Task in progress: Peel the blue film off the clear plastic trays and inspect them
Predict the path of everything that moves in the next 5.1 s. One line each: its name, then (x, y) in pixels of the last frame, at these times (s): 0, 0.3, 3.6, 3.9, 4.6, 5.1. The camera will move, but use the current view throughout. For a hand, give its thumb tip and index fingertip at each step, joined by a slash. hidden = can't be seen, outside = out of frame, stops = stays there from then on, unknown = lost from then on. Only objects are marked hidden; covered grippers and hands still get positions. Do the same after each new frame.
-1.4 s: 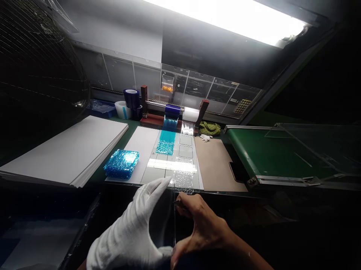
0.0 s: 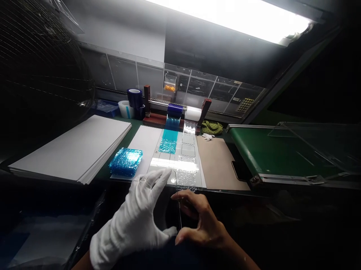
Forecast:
red-handled tool: hidden hidden hidden (275, 265) (261, 223) (263, 208)
clear plastic tray: (169, 210) (171, 212) (182, 241) (196, 256) (194, 256) (201, 238)
left hand: (174, 222)/(168, 171) (171, 220)/(168, 173) (197, 223)/(188, 217) (196, 237)/(194, 239) (204, 247)/(194, 241) (215, 226)/(199, 221)
right hand: (178, 249)/(176, 200) (183, 208)/(182, 207) unknown

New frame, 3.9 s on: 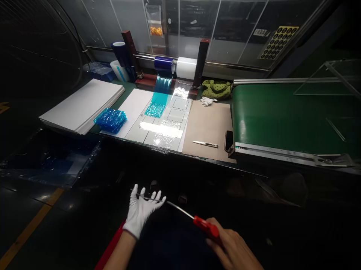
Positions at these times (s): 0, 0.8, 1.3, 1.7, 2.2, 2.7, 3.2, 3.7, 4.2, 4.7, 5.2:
red-handled tool: (200, 223) (227, 193) (245, 183) hidden hidden hidden hidden hidden hidden hidden hidden
clear plastic tray: (148, 197) (140, 196) (149, 186) (152, 161) (137, 147) (147, 134) (169, 126) stops
left hand: (140, 183)/(146, 186) (133, 190)/(141, 186) (148, 178)/(149, 174) (163, 165)/(133, 149) (136, 140)/(126, 127) (141, 126)/(134, 116) (149, 125)/(133, 117) (152, 123)/(137, 118) (150, 123)/(137, 116) unknown
right hand: (213, 243)/(205, 226) (231, 200)/(233, 197) (234, 175)/(232, 174) (183, 180)/(185, 164) (137, 158)/(135, 132) (143, 141)/(145, 118) (176, 117)/(178, 101) (176, 116)/(177, 102) (175, 117)/(177, 102) (173, 120)/(177, 107) (169, 112)/(172, 109)

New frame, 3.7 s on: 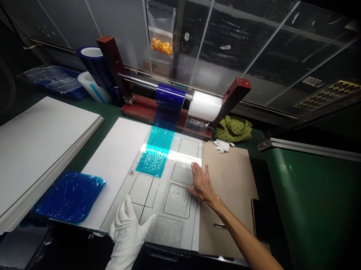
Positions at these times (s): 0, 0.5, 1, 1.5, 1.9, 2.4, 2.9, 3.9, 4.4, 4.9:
slim metal knife: (222, 227) (222, 227) (222, 227) (222, 227) (222, 227) (222, 227) (222, 227) (214, 219) (176, 211) (188, 215)
plastic tray with blue film: (152, 163) (152, 163) (152, 163) (150, 162) (138, 193) (110, 259) (113, 253) (113, 243) stops
blue film roll: (170, 95) (170, 95) (170, 95) (170, 96) (164, 98) (156, 109) (158, 107) (169, 97) stops
left hand: (154, 213)/(126, 196) (149, 202)/(126, 189) unknown
right hand: (189, 184)/(191, 164) (187, 182)/(191, 162) (186, 197)/(195, 179) (185, 196)/(186, 183) (141, 207)/(144, 206) outside outside (214, 230)/(210, 224) (165, 218)/(164, 218) (179, 223)/(178, 225)

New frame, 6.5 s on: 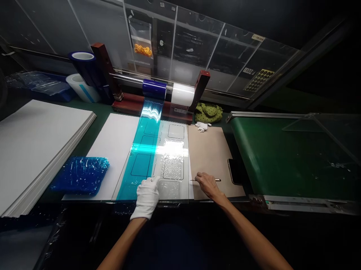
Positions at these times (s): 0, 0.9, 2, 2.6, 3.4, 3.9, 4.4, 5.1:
slim metal knife: (204, 181) (183, 152) (203, 199) (196, 203) (191, 183) (186, 177) (195, 173) (197, 171)
clear plastic tray: (173, 168) (173, 168) (173, 168) (173, 168) (173, 168) (174, 169) (159, 163) (145, 141)
clear plastic tray: (170, 191) (170, 191) (157, 196) (137, 162) (140, 164) (141, 167) stops
left hand: (153, 186)/(159, 178) (162, 171)/(162, 159) (154, 195)/(161, 196) (137, 159)/(136, 158) (141, 156)/(138, 153) (163, 178)/(164, 170) (156, 164)/(158, 163) (147, 133)/(142, 135)
right hand: (198, 178)/(197, 183) (178, 153)/(176, 158) (200, 192)/(196, 191) (195, 198)/(192, 197) (192, 183)/(191, 182) (185, 181)/(185, 183) (193, 176)/(192, 178) (195, 174)/(194, 176)

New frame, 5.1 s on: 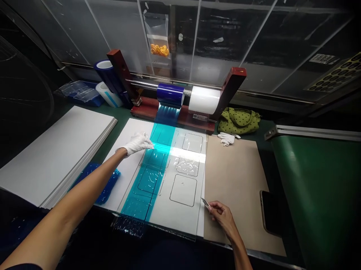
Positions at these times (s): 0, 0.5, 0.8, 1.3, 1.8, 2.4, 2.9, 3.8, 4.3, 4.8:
slim metal knife: (210, 209) (196, 201) (164, 205) (145, 200) (158, 204) (171, 211) (158, 202) (155, 171) (162, 171) (181, 182)
plastic tray with blue film: (131, 221) (131, 221) (131, 221) (131, 221) (131, 221) (125, 223) (89, 181) (95, 182) stops
left hand: (156, 148)/(153, 147) (144, 149)/(142, 143) (127, 206)/(128, 197) (125, 210)/(125, 198) (114, 219)/(112, 218) (101, 227)/(109, 225) (60, 191)/(67, 187) (140, 176)/(139, 168) (139, 175)/(138, 167) (143, 183)/(136, 170)
right hand: (209, 207)/(208, 207) (194, 201)/(191, 197) (159, 200)/(149, 195) (138, 197)/(132, 194) (151, 201)/(145, 198) (169, 208)/(163, 203) (156, 200)/(151, 195) (151, 167)/(145, 166) (157, 169)/(151, 169) (176, 179)/(172, 175)

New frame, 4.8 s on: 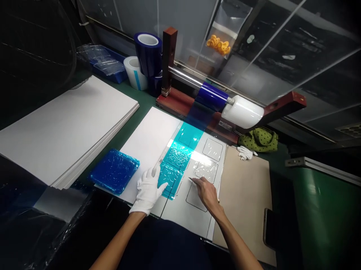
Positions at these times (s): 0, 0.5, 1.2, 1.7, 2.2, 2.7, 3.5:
slim metal knife: (203, 188) (189, 190) (175, 205) (173, 213) (180, 211) (221, 202) (225, 192)
clear plastic tray: (168, 182) (168, 183) (153, 190) (113, 171) stops
left hand: (166, 182)/(159, 166) (168, 198)/(160, 176) (148, 196)/(137, 175) (95, 165)/(101, 159) (101, 161)/(106, 157) (174, 178)/(170, 158) (207, 173)/(214, 169)
right hand: (199, 184)/(193, 179) (188, 190)/(185, 189) (162, 198)/(164, 196) (161, 205)/(166, 195) (182, 201)/(177, 192) (222, 198)/(218, 200) (225, 191)/(223, 192)

